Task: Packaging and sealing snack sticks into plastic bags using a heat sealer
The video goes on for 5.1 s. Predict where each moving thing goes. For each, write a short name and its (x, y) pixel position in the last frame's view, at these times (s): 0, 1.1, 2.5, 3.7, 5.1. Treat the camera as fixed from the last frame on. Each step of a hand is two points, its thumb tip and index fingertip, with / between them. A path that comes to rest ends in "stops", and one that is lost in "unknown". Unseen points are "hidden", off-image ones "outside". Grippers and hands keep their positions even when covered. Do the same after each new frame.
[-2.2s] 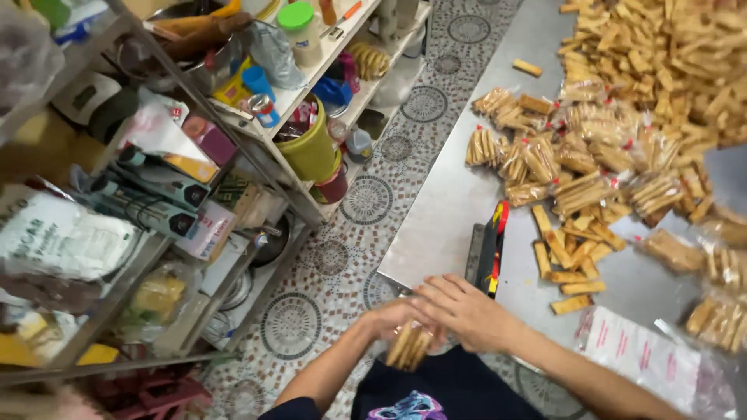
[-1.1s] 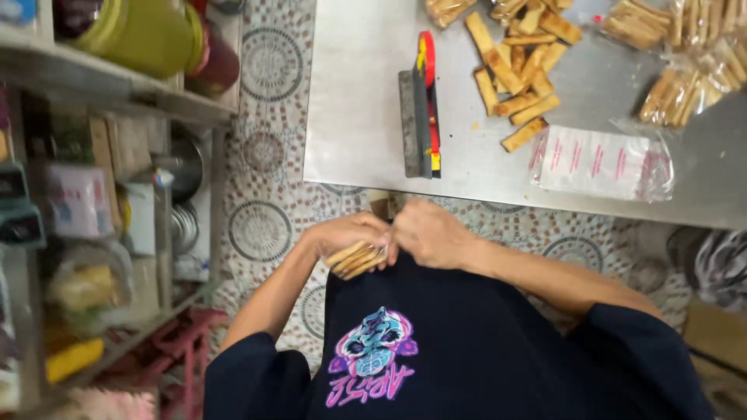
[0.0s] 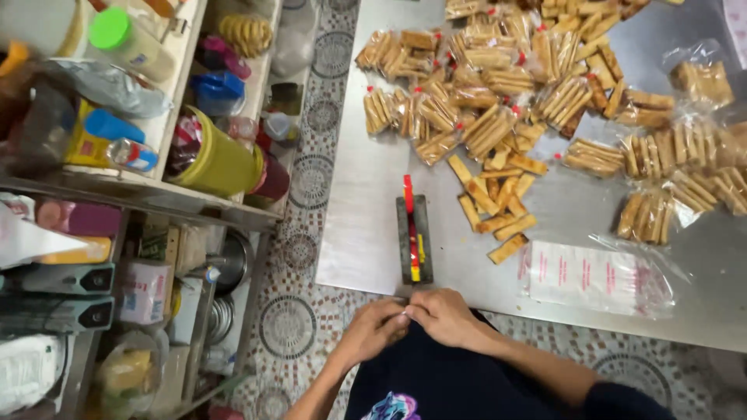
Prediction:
clear bag of snack sticks: hidden hidden (403, 329) (603, 157) (603, 157)
clear bag of snack sticks: (645, 217) (645, 217) (645, 217) (659, 205) (428, 304)
left hand: (404, 317)/(405, 321) (407, 309)/(401, 298) (414, 344)/(414, 319) (580, 322)/(577, 306) (444, 290)/(438, 290)
right hand: (407, 307)/(415, 312) (421, 294)/(426, 304) (416, 309)/(423, 312) (618, 226)/(663, 203) (447, 303)/(445, 277)

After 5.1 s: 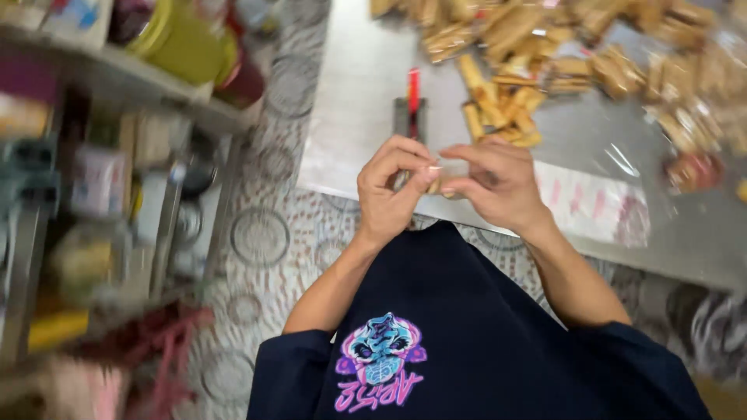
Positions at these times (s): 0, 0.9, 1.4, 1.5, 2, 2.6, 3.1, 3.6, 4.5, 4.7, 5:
clear bag of snack sticks: (423, 181) (307, 244) (293, 205) (303, 207) (368, 217) (347, 167) (342, 185) (393, 184) (581, 111) stops
clear bag of snack sticks: (670, 79) (670, 79) (670, 79) (670, 79) (670, 79) (670, 79) (670, 79) (670, 79) (670, 79) (663, 58) (678, 58)
left hand: (442, 169)/(434, 170) (355, 218)/(367, 201) (342, 220)/(336, 209) (345, 211)/(343, 208) (397, 213)/(399, 217) (396, 175)/(401, 168) (387, 181)/(389, 179) (413, 199)/(409, 179) (580, 184)/(587, 157) (575, 223)/(572, 199) (553, 232)/(551, 213)
right hand: (440, 187)/(443, 158) (306, 228)/(284, 204) (364, 204)/(367, 212) (361, 198)/(362, 203) (410, 204)/(406, 207) (422, 174)/(421, 190) (433, 169)/(433, 169) (432, 175)/(437, 181) (682, 87)/(717, 75) (665, 56)/(701, 45) (656, 69)/(714, 35)

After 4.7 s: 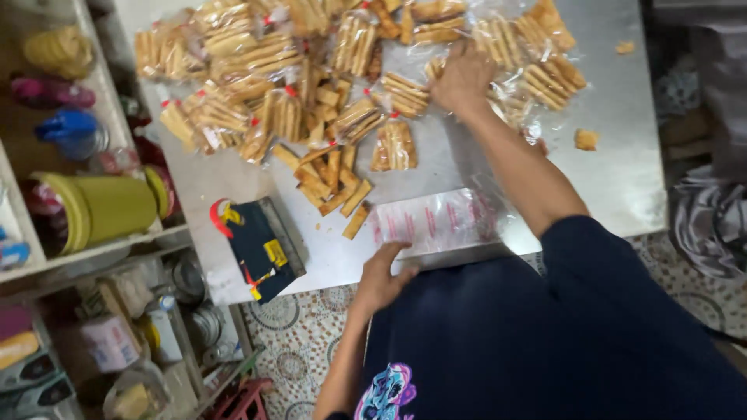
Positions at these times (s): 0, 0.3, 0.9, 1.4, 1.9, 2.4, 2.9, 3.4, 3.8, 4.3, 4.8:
clear bag of snack sticks: (439, 70) (440, 74) (300, 289) (235, 389) (176, 410) (176, 381) (168, 386) (211, 356) (204, 353) (214, 314) (266, 299)
left hand: (415, 271)/(409, 246) (396, 290)/(393, 269) (283, 278)/(292, 277) (231, 375)/(234, 363) (156, 397)/(179, 382) (174, 370)/(191, 370) (176, 366)/(194, 368) (201, 351)/(199, 338) (223, 333)/(230, 333) (246, 326)/(244, 321) (271, 278)/(273, 273)
right hand: (433, 74)/(464, 43) (423, 97)/(454, 43) (279, 299)/(289, 262) (173, 415)/(182, 403) (110, 386)/(131, 380) (160, 363)/(180, 354) (159, 384)/(174, 366) (213, 324)/(219, 338) (204, 348)/(194, 331) (250, 319)/(261, 323) (306, 267)/(309, 270)

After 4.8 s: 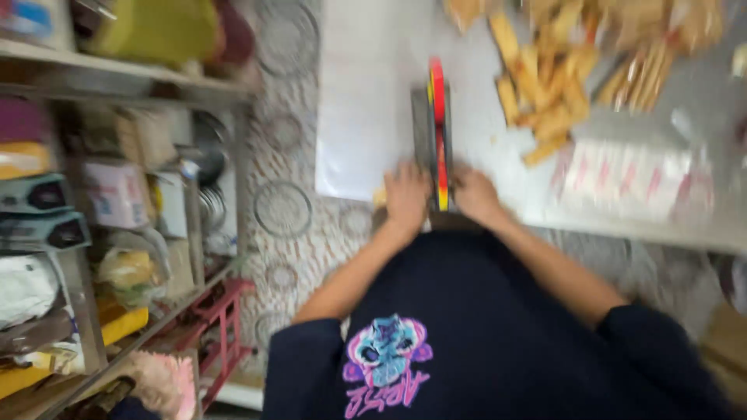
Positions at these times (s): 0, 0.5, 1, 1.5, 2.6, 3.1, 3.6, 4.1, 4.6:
clear bag of snack sticks: (382, 198) (352, 221) (262, 230) outside (426, 2) stops
clear bag of snack sticks: hidden hidden hidden hidden outside (579, 153) (494, 262) (523, 242) (535, 282)
left hand: (423, 175)/(423, 170) (376, 212)/(376, 207) (285, 227)/(282, 215) (397, 15)/(398, 4) (704, 76)/(674, 16) (556, 120)/(558, 109) (524, 257)/(530, 241) (552, 204)/(551, 175) (522, 223)/(521, 212)
right hand: (455, 176)/(453, 179) (375, 193)/(382, 182) (245, 213)/(269, 216) (517, 155)/(529, 145) outside (673, 169)/(669, 167) (551, 209)/(555, 215) (601, 197)/(610, 171) (544, 249)/(544, 198)

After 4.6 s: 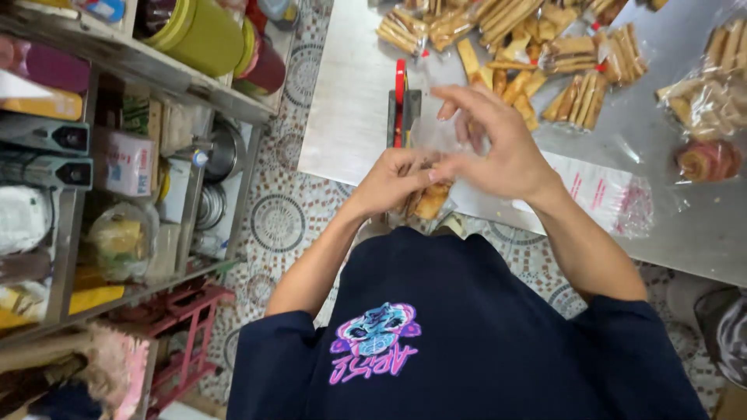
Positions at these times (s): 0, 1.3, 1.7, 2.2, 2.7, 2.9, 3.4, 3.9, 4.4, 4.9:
clear bag of snack sticks: (427, 196) (350, 152) (353, 214) (347, 157) (366, 185) (331, 189) (486, 141) (572, 109) stops
clear bag of snack sticks: (728, 47) hidden hidden hidden hidden hidden hidden outside (735, 1) (622, 51)
left hand: (442, 176)/(444, 170) (404, 172)/(397, 167) (389, 188)/(387, 202) (388, 151)/(386, 152) (388, 179)/(395, 176) (359, 177)/(372, 162) (511, 144)/(521, 123) (561, 83)/(556, 57) (617, 94)/(631, 81) (618, 50)/(640, 15)
right hand: (431, 160)/(437, 124) (419, 164)/(420, 174) (391, 195)/(374, 182) (409, 160)/(408, 172) (430, 178)/(430, 177) (417, 119)/(416, 109) (534, 107)/(536, 118) (697, 23)/(708, 10) (650, 44)/(647, 32) outside

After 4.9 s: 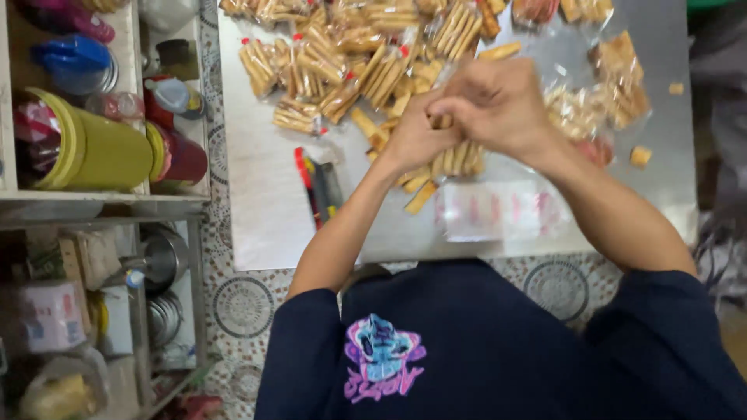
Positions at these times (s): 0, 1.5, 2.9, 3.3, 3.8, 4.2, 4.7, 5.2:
clear bag of snack sticks: (458, 154) (318, 271) (297, 288) (301, 319) (294, 275) (295, 295) (434, 239) (469, 176)
left hand: (466, 129)/(471, 101) (337, 265)/(342, 241) (320, 257)/(325, 257) (317, 296)/(326, 300) (318, 243)/(320, 242) (306, 278)/(306, 267) (451, 219)/(450, 207) (465, 160)/(459, 138)
right hand: (434, 96)/(454, 98) (290, 276)/(276, 224) (305, 278)/(270, 254) (321, 283)/(330, 285) (348, 239)/(355, 245) (321, 232)/(322, 226) (465, 191)/(467, 197) (552, 89)/(543, 91)

